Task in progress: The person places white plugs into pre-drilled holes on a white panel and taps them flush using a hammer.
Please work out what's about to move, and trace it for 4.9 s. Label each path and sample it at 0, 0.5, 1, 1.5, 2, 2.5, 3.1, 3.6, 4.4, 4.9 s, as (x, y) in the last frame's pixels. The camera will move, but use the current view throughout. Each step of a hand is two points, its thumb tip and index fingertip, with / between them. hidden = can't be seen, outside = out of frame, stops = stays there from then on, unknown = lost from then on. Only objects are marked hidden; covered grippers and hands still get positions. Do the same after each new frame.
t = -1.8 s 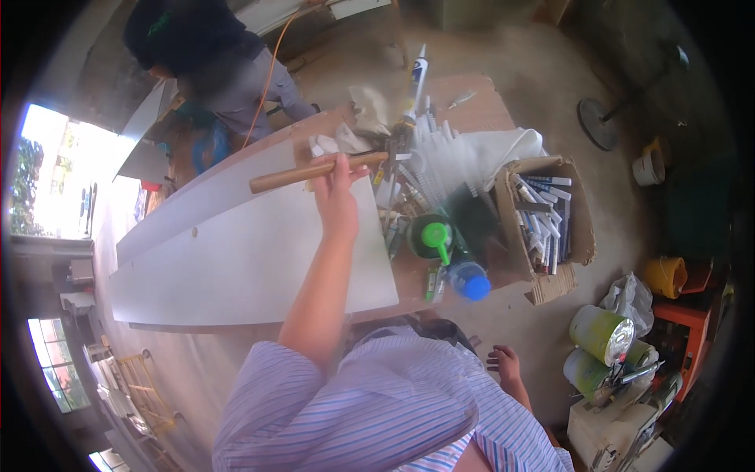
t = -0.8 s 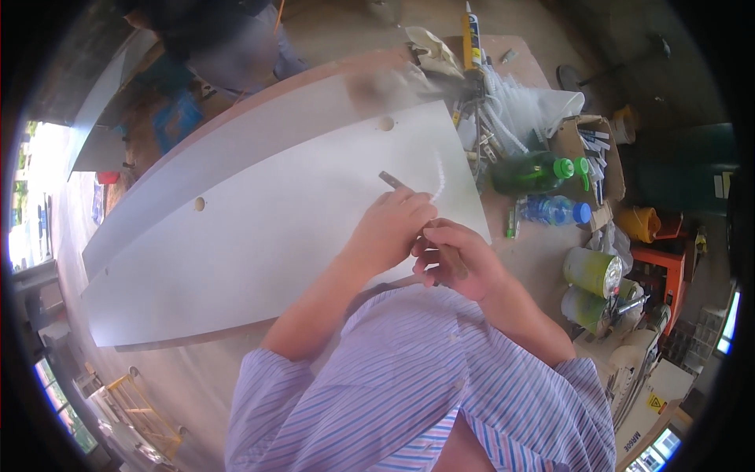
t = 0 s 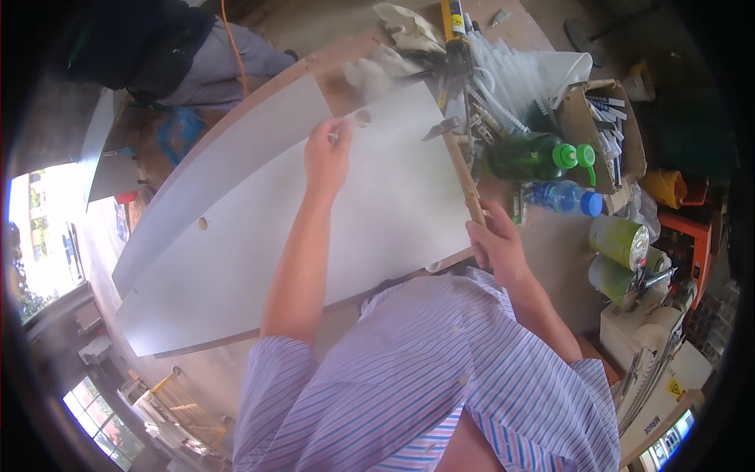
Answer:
wooden-handled hammer: (464, 177) (460, 167) (438, 155) (429, 155) (422, 144) (434, 127) (414, 147) (420, 136) (434, 137) (425, 137)
strip of white plastic plugs: (335, 137) (343, 124) (341, 138) (350, 142) (354, 139) (354, 138) (356, 137) (350, 141) stops
left hand: (350, 126)/(346, 128) (345, 127)/(339, 131) (343, 134)/(337, 138) (351, 139)/(343, 146) (356, 142)/(349, 147) stops
right hand: (469, 224)/(469, 205) (465, 210)/(466, 191) (445, 196)/(446, 177) (437, 197)/(439, 176) (431, 181)/(436, 164) (430, 161)/(431, 169) (421, 171)/(433, 178) (419, 172)/(429, 175) (429, 175)/(436, 182) (423, 173)/(433, 180)

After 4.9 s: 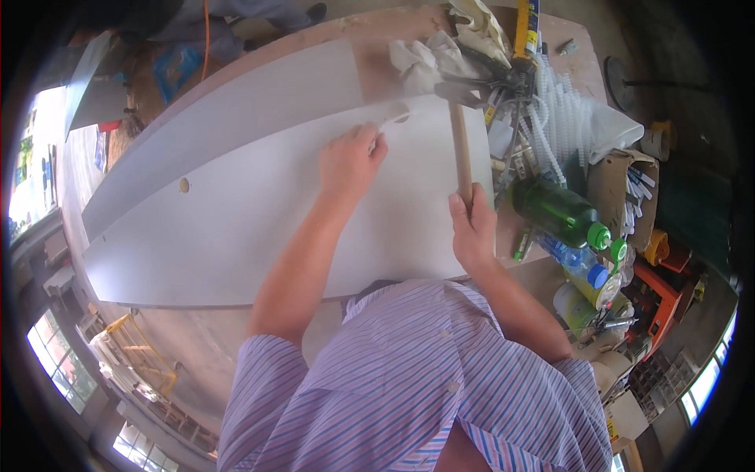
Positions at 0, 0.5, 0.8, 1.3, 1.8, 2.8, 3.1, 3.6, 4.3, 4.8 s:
wooden-handled hammer: (462, 156) (452, 159) (457, 156) (444, 156) (444, 162) (440, 164) (434, 160) (444, 147) (431, 161) (437, 158)
strip of white plastic plugs: (376, 135) (376, 132) (376, 131) (363, 138) (354, 143) (355, 145) (355, 145) (355, 144) (353, 139) (312, 163)
left hand: (380, 139)/(372, 139) (380, 137)/(372, 136) (380, 136)/(372, 136) (371, 135)/(363, 138) (364, 142)/(355, 142) (361, 141)/(356, 138) (360, 142)/(355, 140) (359, 142)/(354, 141) (358, 139)/(352, 136) (323, 159)/(317, 160)
right hand: (451, 195)/(457, 203) (443, 194)/(452, 201) (446, 193)/(454, 199) (444, 192)/(455, 199) (444, 195)/(456, 201) (436, 201)/(445, 212) (430, 196)/(441, 206) (428, 189)/(435, 201) (424, 198)/(434, 206) (426, 196)/(439, 203)

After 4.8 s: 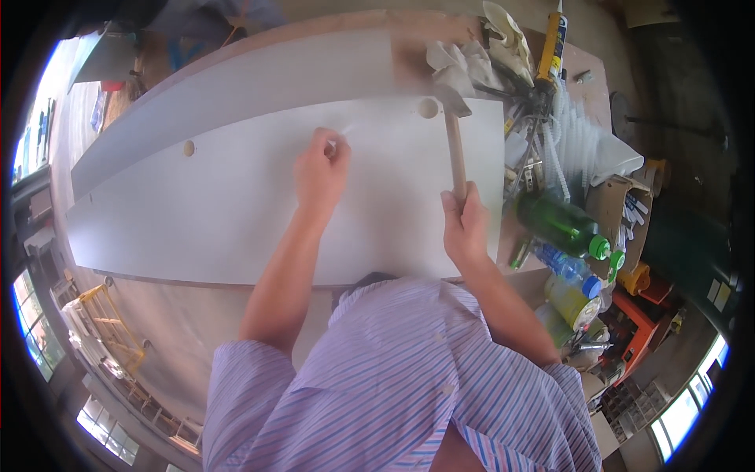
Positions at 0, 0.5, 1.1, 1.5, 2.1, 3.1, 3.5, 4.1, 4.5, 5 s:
wooden-handled hammer: (457, 159) (440, 163) (447, 163) (449, 157) (470, 160) (264, 179) (239, 189) (223, 184) (222, 177) (220, 174)
strip of white plastic plugs: (332, 145) (330, 150) (332, 154) (349, 147) hidden (183, 182) (192, 170) (195, 169) (194, 169) (189, 175)
left hand: (343, 143)/(336, 143) (340, 147)/(333, 148) (342, 147)/(334, 147) (357, 147)/(351, 147) (413, 139)/(406, 131) (193, 162)/(191, 160) (202, 153)/(202, 151) (205, 157)/(207, 150) (204, 158)/(206, 155) (198, 160)/(197, 161)
right hand: (442, 195)/(452, 204) (437, 192)/(449, 200) (436, 192)/(449, 203) (436, 187)/(449, 195) (453, 198)/(461, 209) (269, 213)/(281, 220) (237, 221)/(252, 227) (221, 212)/(236, 218) (215, 207)/(227, 207) (218, 205)/(230, 210)

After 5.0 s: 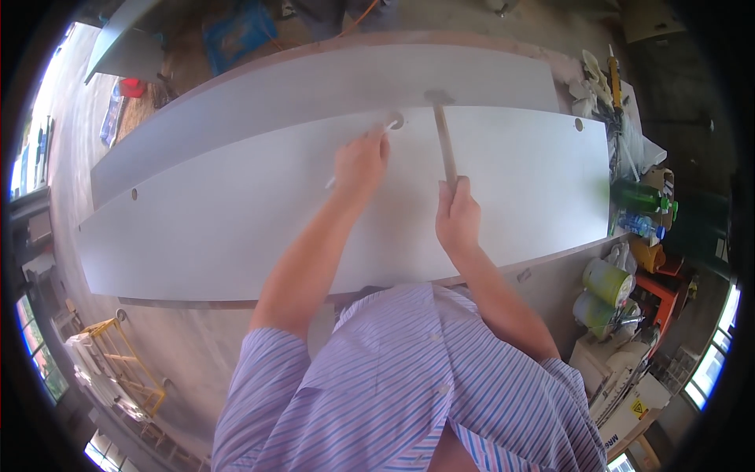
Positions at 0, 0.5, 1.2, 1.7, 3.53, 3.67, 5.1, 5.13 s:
wooden-handled hammer: (447, 151) (430, 156) (423, 160) (437, 138) (421, 152) (421, 151) (184, 209) (180, 210)
strip of white plastic plugs: (362, 155) (358, 153) (345, 146) (344, 148) (283, 218) (277, 238) hidden hidden
left hand: (384, 137)/(378, 139) (379, 139)/(375, 139) (370, 138)/(366, 136) (372, 137)/(367, 139) (294, 213)/(292, 212) (282, 230)/(283, 231) (138, 212)/(140, 213) (139, 208)/(140, 209)
right hand: (442, 183)/(452, 191) (437, 187)/(447, 192) (425, 192)/(437, 195) (427, 176)/(438, 181) (423, 184)/(435, 187) (424, 184)/(436, 186) (190, 234)/(205, 243) (185, 235)/(200, 244)

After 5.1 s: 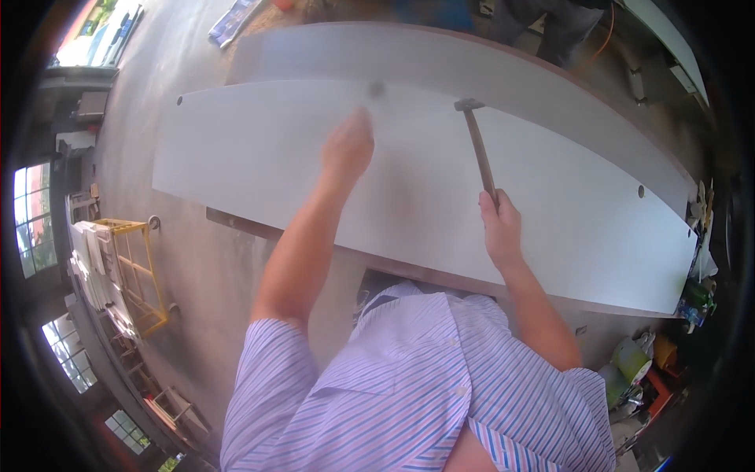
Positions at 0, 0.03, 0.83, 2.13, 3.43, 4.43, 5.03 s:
wooden-handled hammer: (483, 159) (474, 157) (420, 143) (419, 141) (403, 140) (391, 130) (393, 134)
strip of white plastic plugs: hidden hidden (357, 122) (351, 119) (340, 117) (334, 117) (325, 124)
left hand: (366, 119)/(360, 122) (368, 116)/(361, 117) (383, 113)/(381, 107) (360, 117)/(357, 117) (368, 105)/(362, 104) (359, 106)/(354, 108) (348, 111)/(343, 112)
right hand: (487, 193)/(488, 210) (479, 190)/(479, 207) (414, 170)/(417, 187) (409, 167)/(419, 185) (397, 166)/(408, 187) (382, 159)/(393, 177) (385, 160)/(398, 177)

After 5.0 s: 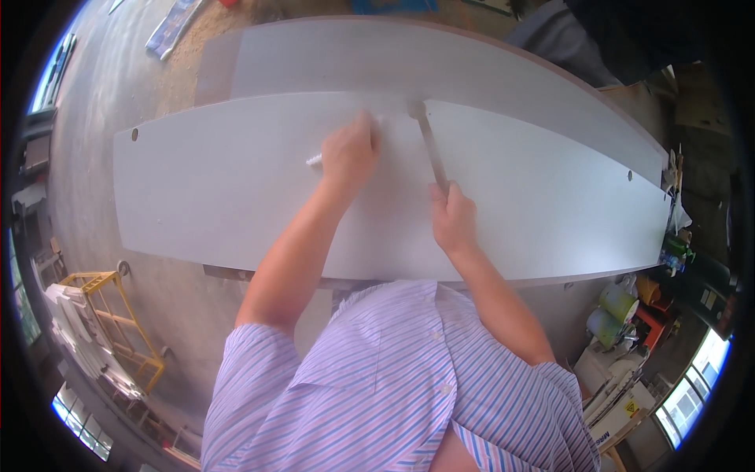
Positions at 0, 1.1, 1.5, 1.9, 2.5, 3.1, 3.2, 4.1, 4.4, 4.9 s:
wooden-handled hammer: (433, 153) (465, 169) (462, 176) (473, 188) (483, 188) (471, 169) (465, 165) (387, 85) (405, 103) (229, 181)
strip of white plastic plugs: (346, 144) (367, 146) (371, 145) (377, 149) (369, 157) (370, 187) (364, 225) (261, 322) (200, 305) (130, 225)
left hand: (373, 127)/(367, 128) (405, 142)/(402, 138) (408, 141)/(406, 134) (408, 142)/(407, 137) (393, 157)/(394, 148) (399, 188)/(399, 183) (390, 226)/(389, 221) (260, 319)/(263, 320) (199, 304)/(204, 305) (129, 226)/(133, 224)
right hand: (431, 184)/(442, 199) (458, 200)/(461, 221) (456, 209)/(458, 228) (462, 215)/(462, 233) (469, 214)/(458, 232) (465, 203)/(458, 220) (461, 200)/(456, 216) (396, 120)/(415, 105) (385, 140)/(399, 147) (233, 216)/(245, 217)

